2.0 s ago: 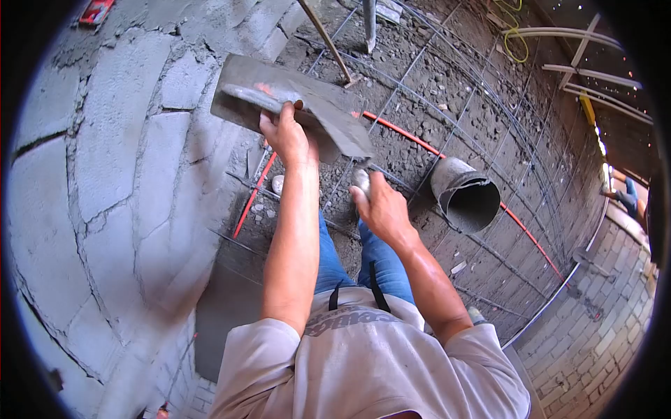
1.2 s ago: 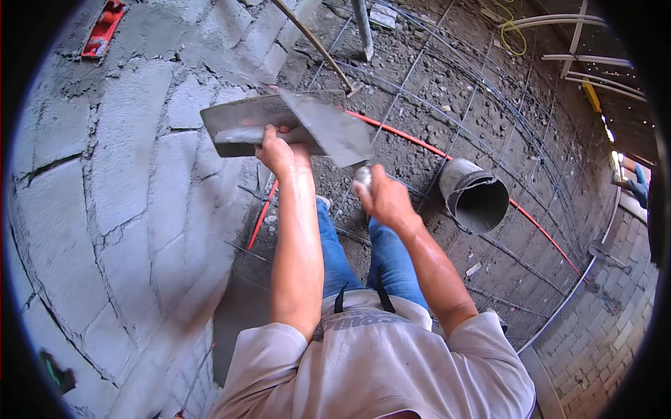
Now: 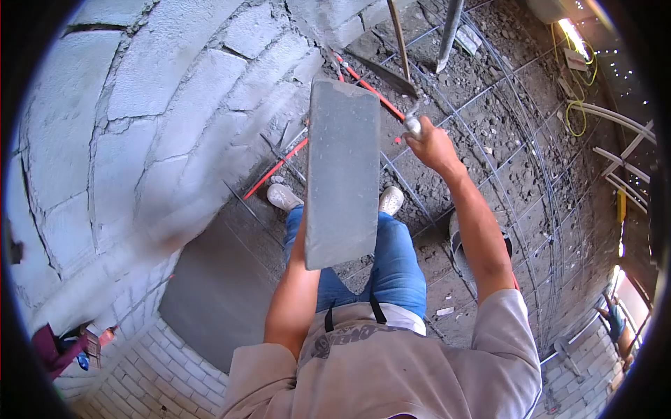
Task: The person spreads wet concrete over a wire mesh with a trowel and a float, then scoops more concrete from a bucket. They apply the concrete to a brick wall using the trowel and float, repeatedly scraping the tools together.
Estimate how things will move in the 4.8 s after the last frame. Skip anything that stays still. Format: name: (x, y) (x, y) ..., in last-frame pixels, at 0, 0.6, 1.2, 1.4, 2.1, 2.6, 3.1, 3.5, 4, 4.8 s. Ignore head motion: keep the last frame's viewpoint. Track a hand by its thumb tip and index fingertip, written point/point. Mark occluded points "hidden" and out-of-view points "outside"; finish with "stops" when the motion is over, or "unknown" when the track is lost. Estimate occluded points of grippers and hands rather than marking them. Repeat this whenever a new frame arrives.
rectangular metal float: (343, 173) (298, 160) (297, 174) (297, 179) (301, 177) (292, 176) (251, 159) (284, 106) (292, 95) (288, 97)
white-handled pointed trowel: (396, 86) (336, 151) (330, 132) (338, 151) (339, 206) (363, 144) (334, 170) (352, 165) (367, 173) (347, 160)
left hand: (321, 172)/(342, 162) (278, 145)/(288, 152) (286, 162)/(303, 160) (288, 169)/(305, 167) (284, 166)/(298, 162) (282, 169)/(286, 173) (254, 163)/(256, 154) (292, 113)/(294, 111) (298, 102)/(302, 100) (297, 106)/(300, 105)
right hand: (408, 139)/(419, 129) (360, 180)/(365, 169) (349, 163)/(356, 158) (370, 177)/(372, 171) (365, 225)/(362, 210) (358, 179)/(367, 174) (333, 197)/(342, 194) (346, 192)/(354, 191) (359, 199)/(368, 199) (342, 186)/(351, 185)

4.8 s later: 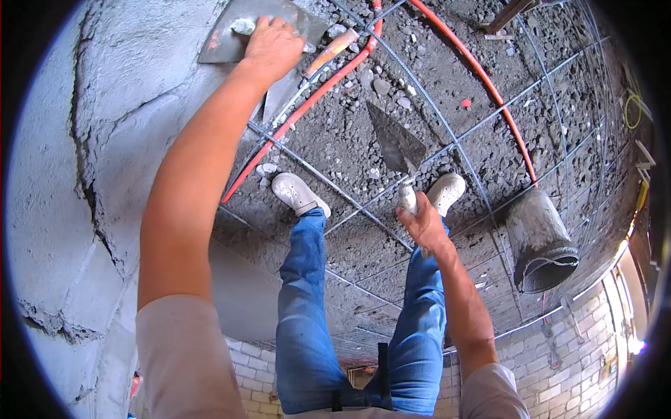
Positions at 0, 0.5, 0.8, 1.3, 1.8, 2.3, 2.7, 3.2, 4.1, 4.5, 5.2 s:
white-handled pointed trowel: (402, 153) (338, 155) (289, 182) (260, 185) (314, 170) (418, 134) (416, 116) (426, 109) (440, 135) (431, 133) (423, 115)
orange-handled pointed trowel: (291, 87) (291, 87) (291, 87) (287, 97) (441, 145) (450, 157) (453, 153) (516, 150) (477, 119) (458, 108) (447, 129)
left hand: (286, 47)/(292, 44) (348, 196)/(349, 193) (308, 210)/(305, 208) (278, 212)/(278, 211) (341, 243)/(323, 222) (434, 211)/(421, 195) (431, 182)/(424, 175) (427, 172)/(424, 170) (394, 186)/(387, 160) (374, 170)/(373, 151) (366, 146)/(366, 134)
right hand: (400, 210)/(411, 201) (352, 227)/(357, 197) (342, 73)/(336, 56) (334, 83)/(327, 73) (447, 229)/(437, 226) (462, 246)/(448, 250) (464, 226)/(449, 238) (481, 215)/(463, 222) (499, 206)/(512, 197) (477, 199)/(490, 193) (476, 171)/(473, 157)

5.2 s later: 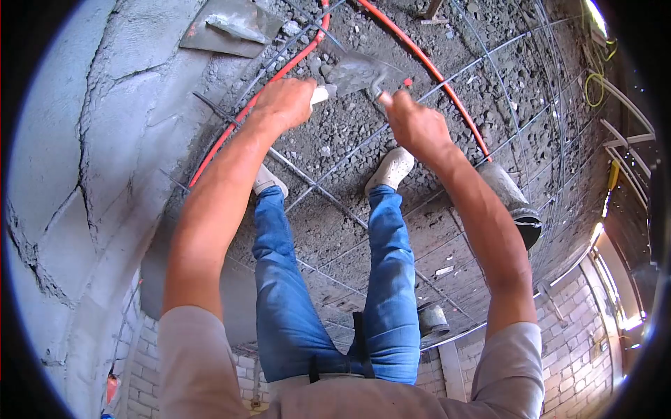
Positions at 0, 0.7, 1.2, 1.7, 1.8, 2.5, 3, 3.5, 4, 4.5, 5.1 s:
white-handled pointed trowel: (349, 76) (348, 101) (349, 82) (343, 63) (353, 49) (334, 77) (337, 71) (328, 75) (328, 89) (331, 95) (332, 101)
orange-handled pointed trowel: (369, 84) (359, 84) (361, 100) (411, 69) (367, 87) (391, 74) (369, 90) (357, 89) (360, 113) (359, 123) (360, 134)
left hand: (303, 104)/(304, 96) (296, 108)/(298, 103) (296, 111)/(296, 103) (324, 121)/(310, 114) (327, 122)/(313, 114) (322, 127)/(307, 119) (320, 134)/(304, 125) (327, 139)/(312, 126) (326, 147)/(315, 133) (328, 153)/(315, 142) (325, 160)/(314, 146)
right hand: (396, 112)/(393, 103) (395, 118)/(395, 106) (390, 123)/(392, 113) (387, 142)/(393, 143) (379, 148)/(388, 148) (388, 147)/(394, 147) (379, 156)/(388, 153) (375, 156)/(386, 150) (376, 163)/(388, 157) (375, 171)/(387, 164) (374, 175)/(385, 168)

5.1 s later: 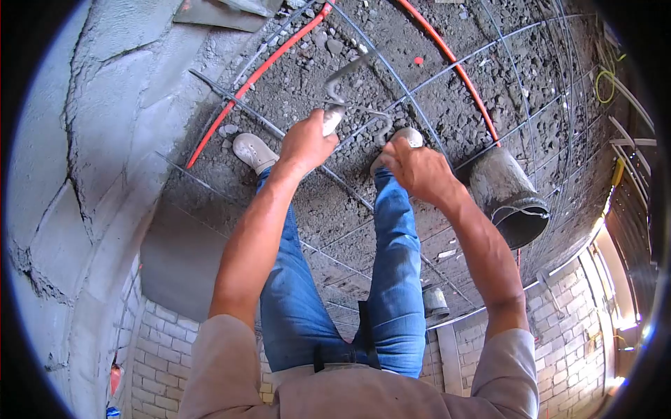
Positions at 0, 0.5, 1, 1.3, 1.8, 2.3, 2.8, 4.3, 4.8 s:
white-handled pointed trowel: (341, 75) (341, 83) (347, 92) (354, 90) (367, 74) (366, 82) (363, 78) (358, 89) (355, 94)
orange-handled pointed trowel: (372, 112) (374, 107) (371, 108) (382, 103) (390, 96) (390, 105) (381, 104) (375, 58) (382, 56)
left hand: (333, 138)/(321, 124) (332, 145)/(323, 132) (331, 144)/(326, 132) (341, 150)/(331, 137) (332, 137)/(327, 113) (328, 136)/(325, 117) (329, 138)/(325, 123) (329, 137)/(322, 122) (323, 139)/(320, 125)
right hand: (387, 157)/(399, 149) (381, 159)/(395, 153) (381, 154)/(393, 150) (388, 160)/(399, 156) (406, 145)/(424, 144) (405, 150)/(421, 146) (397, 146)/(412, 146) (374, 115)/(388, 115) (365, 118)/(378, 121)

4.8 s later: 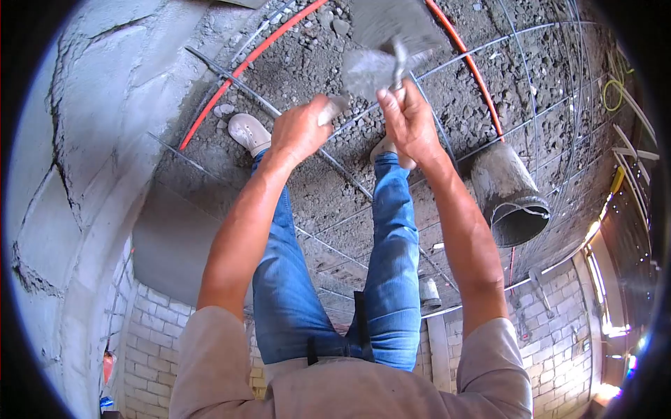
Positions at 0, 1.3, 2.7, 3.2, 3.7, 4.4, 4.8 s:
white-handled pointed trowel: (363, 75) (319, 46) (315, 36) (323, 42) (335, 42) (334, 39) (329, 42)
orange-handled pointed trowel: (396, 37) (357, 90) (364, 79) (361, 81) (355, 83) (356, 93) (356, 103)
left hand: (326, 121)/(323, 106) (306, 74)/(326, 90) (313, 84)/(322, 94) (321, 93)/(321, 105) (332, 99)/(325, 106) stops
right hand: (374, 100)/(387, 105) (357, 140)/(369, 136) (364, 139)/(375, 133) (359, 134)/(371, 131) (353, 142)/(365, 136) (344, 148)/(354, 146) (342, 158)/(352, 155)

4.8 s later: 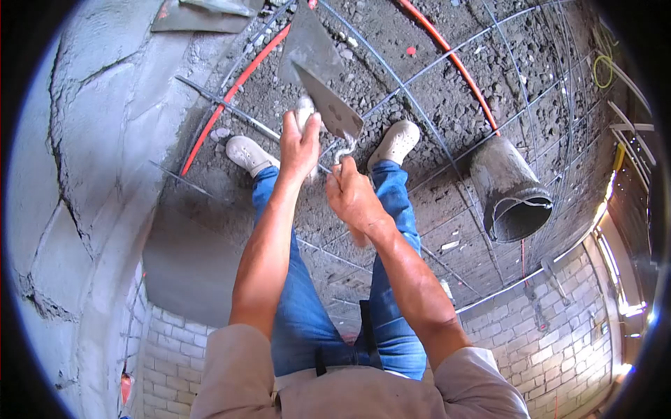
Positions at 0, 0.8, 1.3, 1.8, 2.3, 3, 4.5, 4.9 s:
white-handled pointed trowel: (308, 61) (316, 72) (327, 86) (335, 98) (315, 87) (288, 65) (277, 64) (282, 81)
orange-handled pointed trowel: (341, 118) (345, 120) (360, 121) (360, 117) (360, 112) (372, 97) (319, 92) (323, 78)
left hand: (318, 119)/(309, 122) (312, 127)/(294, 119) (293, 129)/(284, 113) (292, 130)/(288, 118) (278, 121)/(273, 108) (260, 119)/(251, 102) (258, 113)/(246, 97) (266, 124)/(261, 114)
right hand: (332, 174)/(342, 170) (346, 171)/(355, 168) (376, 167)/(382, 160) (374, 160)/(383, 157) (378, 151)/(386, 145) (386, 149)/(392, 143) (324, 145)/(341, 140) (327, 127)/(346, 127)

